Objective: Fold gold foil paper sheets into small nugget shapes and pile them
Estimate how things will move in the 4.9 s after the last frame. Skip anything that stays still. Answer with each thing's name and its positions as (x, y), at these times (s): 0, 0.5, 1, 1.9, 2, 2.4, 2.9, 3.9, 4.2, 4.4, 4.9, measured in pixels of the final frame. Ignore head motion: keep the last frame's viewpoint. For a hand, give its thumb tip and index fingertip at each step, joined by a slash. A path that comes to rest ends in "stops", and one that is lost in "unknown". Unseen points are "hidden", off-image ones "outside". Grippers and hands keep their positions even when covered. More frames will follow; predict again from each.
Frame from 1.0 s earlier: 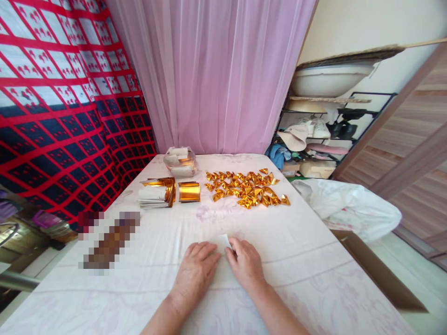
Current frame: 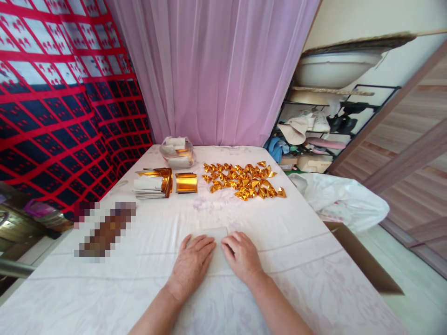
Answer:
left hand: (210, 254)/(218, 246) (212, 263)/(218, 247) (211, 262)/(217, 247) (211, 254)/(217, 246) (211, 254)/(217, 246) (216, 256)/(217, 250) (209, 253)/(215, 249) (204, 257)/(211, 250) stops
right hand: (226, 244)/(222, 247) (226, 247)/(221, 246) (227, 248)/(222, 250) (226, 249)/(221, 250) (226, 249)/(221, 249) (226, 249)/(222, 250) (228, 248)/(223, 251) (229, 249)/(222, 248) (229, 249)/(222, 247) (229, 249)/(223, 248) (229, 255)/(225, 258)

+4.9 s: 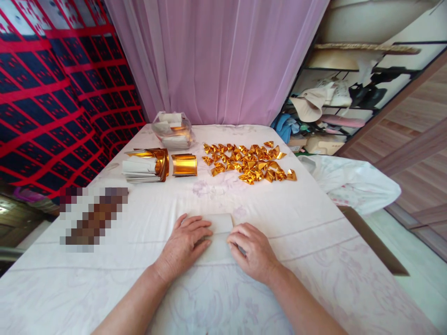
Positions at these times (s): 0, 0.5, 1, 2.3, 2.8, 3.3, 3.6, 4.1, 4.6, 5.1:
left hand: (207, 241)/(212, 237) (206, 241)/(212, 236) (206, 239)/(212, 236) (212, 233)/(211, 225) (211, 234)/(211, 232) (211, 237)/(213, 233) stops
right hand: (232, 242)/(227, 246) (225, 256)/(222, 251) (225, 246)/(224, 251) (230, 230)/(226, 221) (231, 230)/(230, 231) (230, 230)/(230, 233) (231, 231)/(231, 230) (233, 231)/(232, 228) (230, 236)/(223, 234) (230, 232)/(225, 233)

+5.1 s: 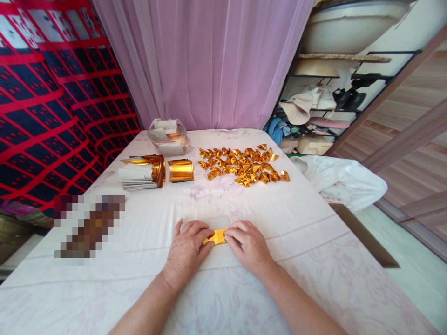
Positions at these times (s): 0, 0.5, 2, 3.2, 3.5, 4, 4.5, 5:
left hand: (211, 240)/(215, 235) (210, 241)/(214, 235) (203, 239)/(210, 233) (207, 256)/(212, 245) (210, 251)/(215, 240) (210, 250)/(214, 240) (206, 248)/(214, 238) (205, 247)/(212, 237)
right hand: (228, 235)/(223, 236) (219, 239)/(225, 236) (224, 256)/(219, 235) (223, 257)/(218, 234) (222, 256)/(219, 234) (230, 245)/(223, 229) (219, 250)/(211, 236) (216, 253)/(210, 239)

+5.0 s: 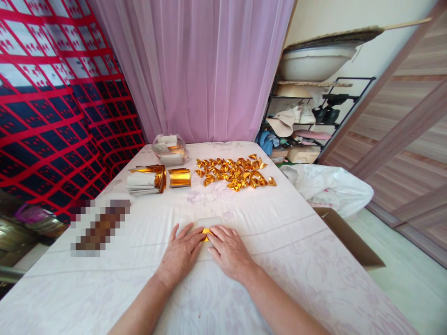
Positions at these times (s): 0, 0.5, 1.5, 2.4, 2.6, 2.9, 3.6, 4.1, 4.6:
right hand: (209, 249)/(205, 236) (214, 250)/(208, 243) (220, 242)/(215, 243) (213, 253)/(207, 238) (218, 251)/(212, 240) (221, 244)/(215, 240) (220, 236)/(215, 232) (225, 232)/(221, 230) (216, 248)/(210, 246)

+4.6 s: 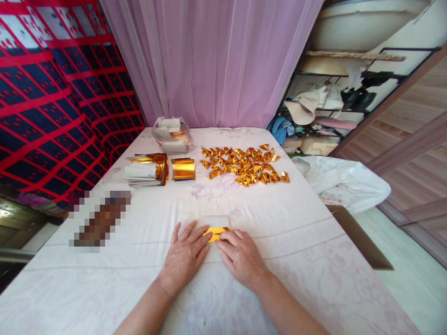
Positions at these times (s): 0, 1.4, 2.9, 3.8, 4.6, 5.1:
left hand: (205, 246)/(213, 235) (208, 245)/(210, 241) (205, 237)/(206, 238) stops
right hand: (221, 248)/(215, 246) (228, 238)/(222, 232) (218, 239)/(218, 243) stops

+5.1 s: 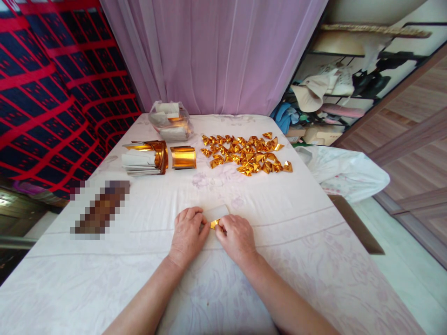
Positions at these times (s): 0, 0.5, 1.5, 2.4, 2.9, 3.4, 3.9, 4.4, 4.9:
left hand: (206, 223)/(206, 226) (205, 223)/(205, 224) (205, 222)/(206, 221) (209, 221)/(208, 222) (209, 221)/(207, 222) (207, 220)/(206, 222) (210, 236)/(217, 229) (216, 235)/(217, 228) (219, 229)/(214, 228)
right hand: (220, 224)/(221, 230) (219, 225)/(220, 229) (225, 238)/(218, 233) (223, 233)/(215, 226) (220, 233)/(214, 229) (227, 236)/(219, 234) (227, 236)/(218, 233) (229, 231)/(223, 228) (229, 230)/(224, 226)

